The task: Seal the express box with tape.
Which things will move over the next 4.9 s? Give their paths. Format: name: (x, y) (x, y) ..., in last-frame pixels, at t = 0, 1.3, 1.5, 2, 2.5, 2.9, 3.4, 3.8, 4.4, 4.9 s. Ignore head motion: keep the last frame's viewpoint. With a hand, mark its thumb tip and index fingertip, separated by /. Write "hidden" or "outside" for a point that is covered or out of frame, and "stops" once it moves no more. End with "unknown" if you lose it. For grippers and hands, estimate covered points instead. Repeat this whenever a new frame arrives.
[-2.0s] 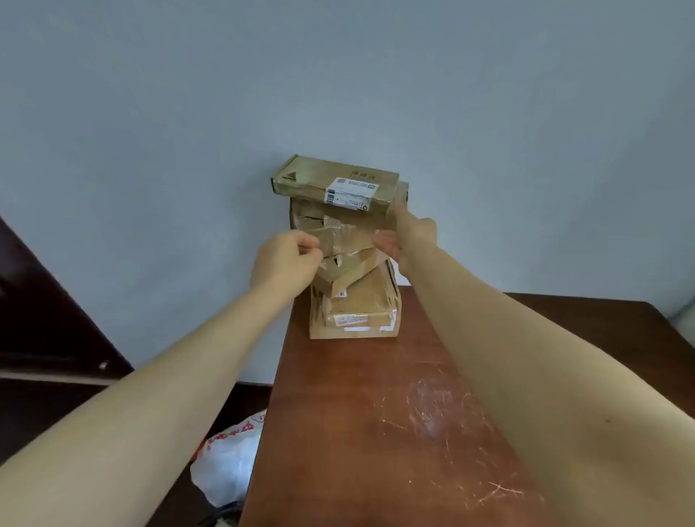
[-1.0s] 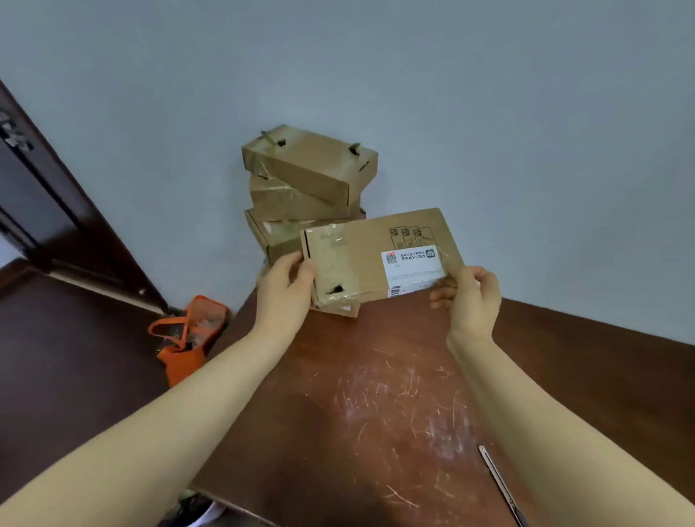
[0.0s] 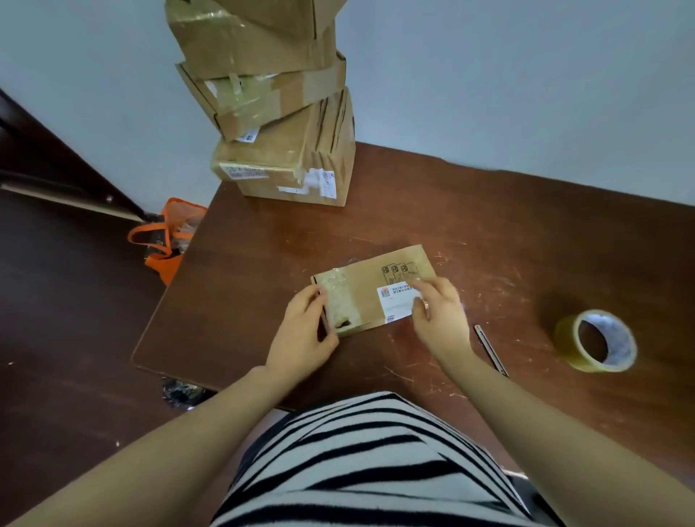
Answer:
flat cardboard box with white label: (372, 290) (377, 289) (377, 289) (377, 289) (377, 289) (390, 289) stops
roll of yellowish packing tape: (596, 341) (596, 341) (596, 341) (596, 341) (596, 341) (596, 341) (599, 340) (501, 249) (448, 231) (442, 248)
left hand: (336, 326)/(322, 286) (334, 346)/(332, 306) (334, 347)/(332, 306) (336, 344)/(334, 303) (341, 333)/(339, 291) (356, 337)/(347, 312) (408, 275)/(397, 278) (447, 257)/(451, 243) (435, 230)/(451, 225) (430, 244)/(453, 244)
right hand: (422, 299)/(412, 281) (373, 347)/(337, 311) (384, 348)/(344, 316) (376, 346)/(340, 314) (374, 347)/(341, 314) (450, 315)/(427, 293) (577, 361)/(572, 348) (476, 281)/(479, 268) (434, 266)/(432, 256) (426, 268)/(424, 257)

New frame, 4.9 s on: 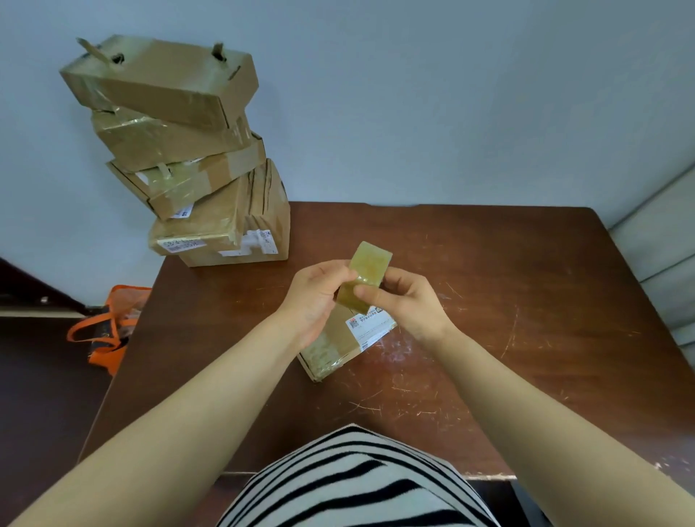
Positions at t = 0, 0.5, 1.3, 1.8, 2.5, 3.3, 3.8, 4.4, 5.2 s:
roll of yellowish packing tape: (364, 276) (366, 265) (358, 263) (358, 266) (362, 258) (363, 258) (364, 259) (369, 261) (357, 267)
left hand: (356, 275)/(371, 270) (353, 262)/(359, 264) (345, 277)/(358, 268) (348, 280)/(368, 261) (354, 268)/(370, 268) (356, 274)/(370, 260) (361, 270)/(373, 261) (364, 260)/(370, 259) (352, 260)/(381, 221)
right hand: (357, 296)/(354, 287) (356, 304)/(365, 305) (351, 298)/(350, 295) (358, 280)/(357, 283) (351, 295)/(352, 288) (355, 290)/(352, 269) (349, 291)/(346, 277) (361, 303)/(356, 299) (350, 299)/(358, 303)

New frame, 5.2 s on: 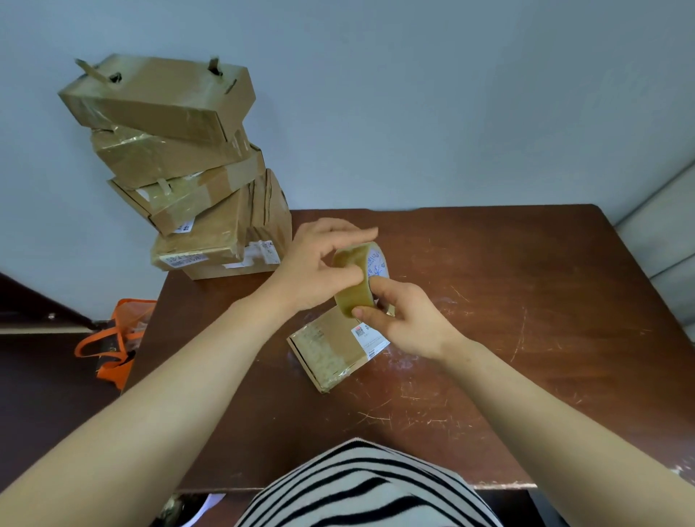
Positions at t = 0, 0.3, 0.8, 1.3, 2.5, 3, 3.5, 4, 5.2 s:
roll of yellowish packing tape: (361, 278) (367, 288) (398, 301) (447, 306) (522, 304) stops
slim metal utility knife: (462, 380) (462, 380) (462, 380) (462, 380) (462, 380) (462, 380) (476, 370) (482, 355) (485, 342)
left hand: (355, 270)/(383, 230) (360, 270)/(377, 252) (364, 254)/(372, 262) (409, 282)/(402, 272) (422, 297)/(415, 287) (424, 298)/(418, 290) (432, 298)/(427, 291) stops
right hand: (354, 309)/(362, 314) (364, 317)/(368, 316) (399, 289)/(407, 311) (447, 276)/(457, 307) (478, 296)/(467, 290) (464, 333)/(471, 312) (485, 383)/(472, 377) (479, 362)/(468, 352) (488, 340)/(478, 334)

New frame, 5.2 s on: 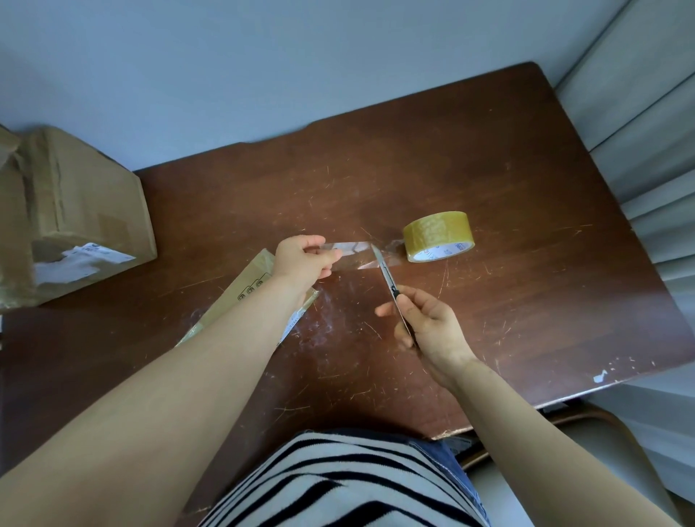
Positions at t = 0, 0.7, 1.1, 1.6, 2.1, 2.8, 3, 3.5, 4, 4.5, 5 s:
flat cardboard box with white label: (248, 313) (248, 313) (248, 313) (248, 313) (248, 313) (248, 313) (248, 313) (248, 313) (251, 316) (251, 307) (240, 297)
slim metal utility knife: (397, 299) (379, 305) (381, 312) stops
strip of clear tape: hidden (343, 238) (334, 263) (234, 307) (214, 364) (223, 366) (223, 367) (222, 367) (209, 362) (206, 353) hidden
left hand: (338, 252)/(325, 240) (323, 235)/(323, 233) (313, 258)/(315, 253) (214, 304)/(215, 292) (197, 376)/(188, 338) (205, 358)/(215, 330) (201, 356)/(217, 336) (204, 360)/(216, 356) (193, 381)/(205, 362) (201, 352)/(183, 324) (232, 378)/(225, 344)
right hand: (398, 298)/(388, 291) (385, 316)/(380, 285) (383, 298)/(383, 287) (254, 304)/(261, 306) (239, 383)/(245, 386) (240, 396)/(244, 401) (242, 392)/(243, 401) (255, 399)/(257, 413) (228, 381)/(235, 385) (226, 369)/(233, 373) (229, 350)/(233, 362)

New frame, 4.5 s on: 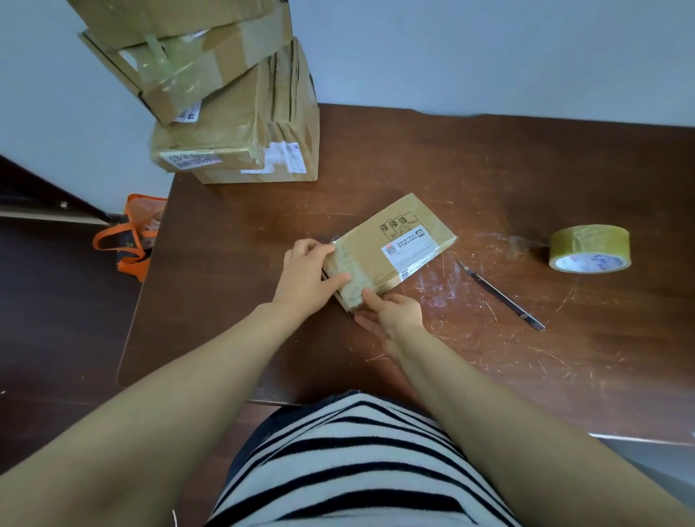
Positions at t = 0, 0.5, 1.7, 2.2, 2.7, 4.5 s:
flat cardboard box with white label: (388, 252) (383, 240) (389, 240) (388, 239) (381, 246) (409, 278)
left hand: (344, 271)/(331, 243) (365, 303)/(356, 274) (358, 285)/(355, 271) (342, 283)/(345, 246) (353, 316)/(357, 281) (431, 252)/(417, 241)
right hand: (360, 293)/(364, 299) (367, 279)/(369, 290) (371, 248)/(369, 257) (376, 251)/(369, 257) (394, 264)/(393, 295) (576, 221)/(571, 229)

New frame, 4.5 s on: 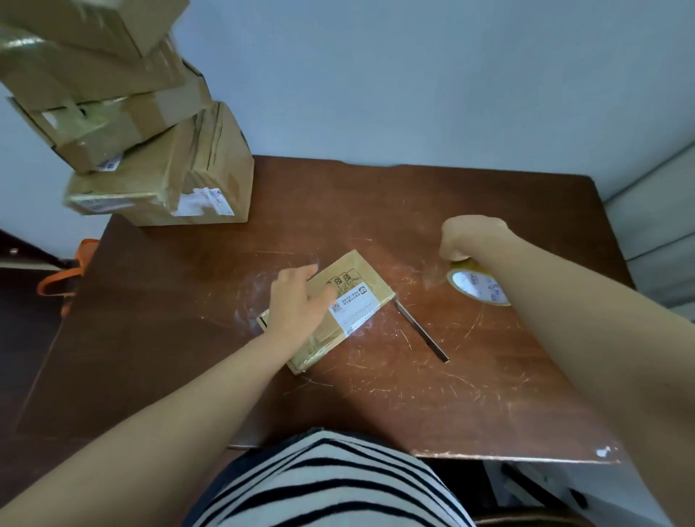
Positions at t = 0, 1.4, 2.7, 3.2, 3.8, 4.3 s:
flat cardboard box with white label: (328, 310) (328, 310) (328, 310) (332, 309) (318, 301) (316, 300)
roll of yellowish packing tape: (480, 279) (326, 389) (322, 381) (330, 389) (324, 377) (325, 374)
left hand: (333, 283)/(325, 274) (270, 291)/(267, 296) (253, 289)/(250, 268) (288, 297)/(288, 302) (297, 334)/(303, 295) (283, 372)/(302, 311)
right hand: (456, 252)/(455, 260) (315, 357)/(311, 358) (317, 357)/(316, 369) (315, 358)/(310, 370) (316, 329)/(317, 329) (330, 334)/(319, 329)

